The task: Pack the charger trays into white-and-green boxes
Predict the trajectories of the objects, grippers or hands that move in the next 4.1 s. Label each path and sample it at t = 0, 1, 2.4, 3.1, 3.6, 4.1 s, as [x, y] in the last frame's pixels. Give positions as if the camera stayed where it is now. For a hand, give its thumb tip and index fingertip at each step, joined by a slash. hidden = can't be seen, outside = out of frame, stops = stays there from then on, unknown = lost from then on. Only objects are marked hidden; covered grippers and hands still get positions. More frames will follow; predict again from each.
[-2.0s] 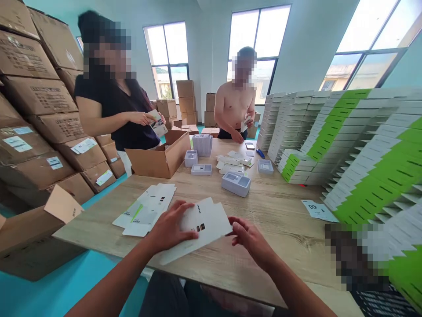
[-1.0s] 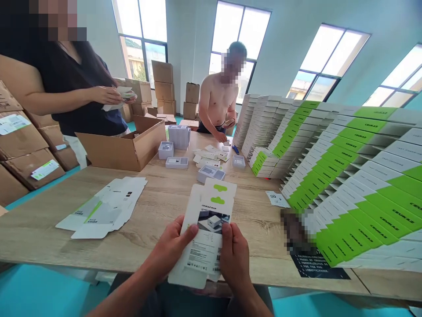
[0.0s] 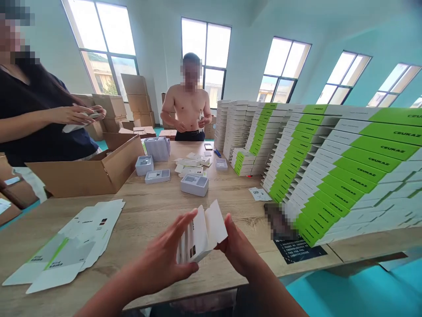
white-and-green box: [200, 234] [201, 260] [194, 248] [191, 248] [192, 248] [194, 240]
left hand: [189, 263]/[195, 210] [189, 258]/[204, 251] [185, 255]/[189, 250] [183, 261]/[191, 255] [181, 260]/[182, 248] [182, 252]/[176, 229]
right hand: [226, 214]/[202, 226] [201, 242]/[211, 265] [208, 242]/[206, 254] [206, 249]/[199, 251] [202, 255]/[199, 238] [212, 245]/[211, 227]

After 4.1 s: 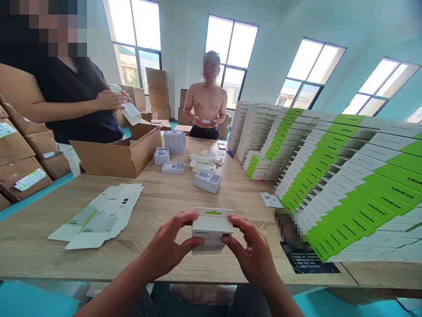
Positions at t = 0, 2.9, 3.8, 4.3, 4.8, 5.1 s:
white-and-green box: [212, 229] [169, 185] [203, 206] [206, 214] [216, 256] [210, 258]
white plastic charger tray: [173, 167] [177, 202] [222, 218] [223, 228] [222, 229] [212, 240]
left hand: [201, 238]/[196, 216] [167, 189]/[160, 180] [188, 207]/[192, 197] [193, 215]/[199, 205] [206, 269]/[211, 246] [202, 270]/[206, 247]
right hand: [227, 237]/[228, 221] [181, 212]/[177, 209] [226, 231]/[229, 223] [215, 232]/[224, 218] [226, 267]/[242, 226] [225, 270]/[226, 238]

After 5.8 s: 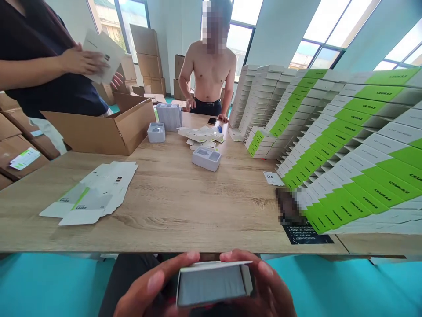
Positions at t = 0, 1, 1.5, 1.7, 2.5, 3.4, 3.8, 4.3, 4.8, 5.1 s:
white-and-green box: [214, 285] [208, 248] [206, 237] [204, 239] [203, 236] [205, 241] stops
white plastic charger tray: [212, 285] [208, 245] [206, 234] hidden hidden hidden hidden hidden hidden hidden
left hand: [175, 280]/[175, 247] [187, 256]/[195, 246] [183, 242]/[194, 237] [182, 247]/[191, 251] [191, 236]/[199, 228] [192, 242]/[199, 232] [193, 239]/[199, 228] [192, 242]/[200, 237] [187, 246]/[198, 239] [187, 244]/[198, 237]

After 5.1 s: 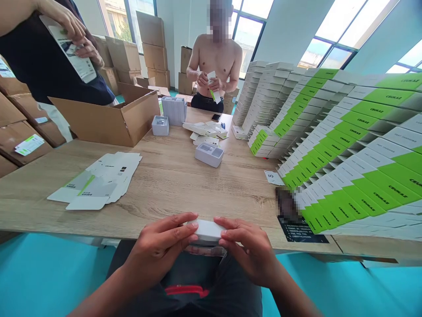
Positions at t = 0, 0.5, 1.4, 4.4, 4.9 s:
white-and-green box: [208, 234] [208, 232] [212, 227] [262, 130] [269, 128]
left hand: [189, 234]/[200, 228] [192, 233]/[201, 227] [198, 238]/[199, 211] unknown
right hand: [223, 242]/[220, 241] [222, 239]/[221, 241] [235, 234]/[231, 228] [252, 136]/[254, 139] [214, 191]/[214, 194]

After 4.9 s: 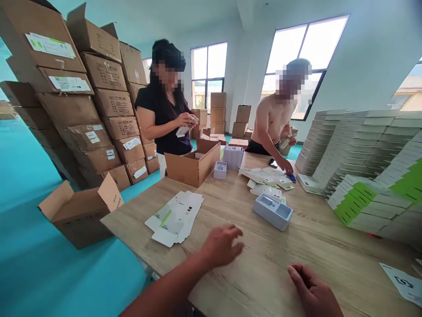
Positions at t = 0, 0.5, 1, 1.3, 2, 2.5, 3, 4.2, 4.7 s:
white-and-green box: [178, 217] [171, 211] [180, 209] [238, 259] [271, 304] [270, 300] [268, 293] [275, 296] [283, 307]
left hand: [238, 249]/[238, 240] [168, 212]/[162, 204] [185, 217]/[180, 195] [229, 297]/[240, 237] [279, 291]/[274, 283] [273, 270]/[273, 284] [270, 270]/[272, 272] [274, 313]/outside [283, 308]/[307, 315]
right hand: [286, 270]/[285, 274] [280, 273]/[280, 278] [277, 273]/[278, 278] [278, 262]/[261, 264] [314, 298]/[292, 301] [315, 290]/[292, 295] [308, 294]/[283, 296] [320, 312]/[298, 301] [311, 309]/outside

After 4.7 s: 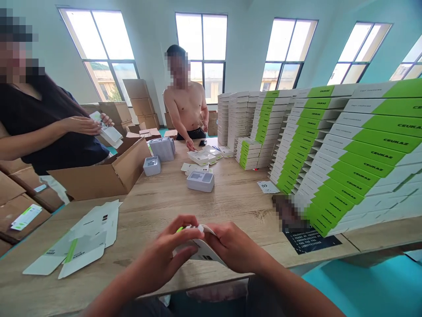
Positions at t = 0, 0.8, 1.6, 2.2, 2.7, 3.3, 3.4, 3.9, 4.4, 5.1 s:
white-and-green box: [199, 244] [203, 250] [196, 235] [200, 238] [197, 240] [195, 239] [194, 239] [190, 233] [192, 240] [199, 257]
left hand: [190, 245]/[203, 238] [184, 252]/[196, 261] [189, 245]/[209, 228] [189, 247]/[195, 239] [190, 253]/[196, 238] [185, 250]/[191, 238] [184, 250]/[190, 238] [180, 246]/[181, 233] [182, 246]/[180, 229] [175, 229]/[185, 219]
right hand: [204, 232]/[202, 250] [208, 243]/[220, 257] [207, 255]/[206, 240] [209, 227]/[215, 236] [210, 230]/[207, 235] [208, 234]/[204, 233] [208, 234]/[202, 234] [201, 240]/[200, 226] [208, 241]/[206, 227] [214, 239]/[219, 217]

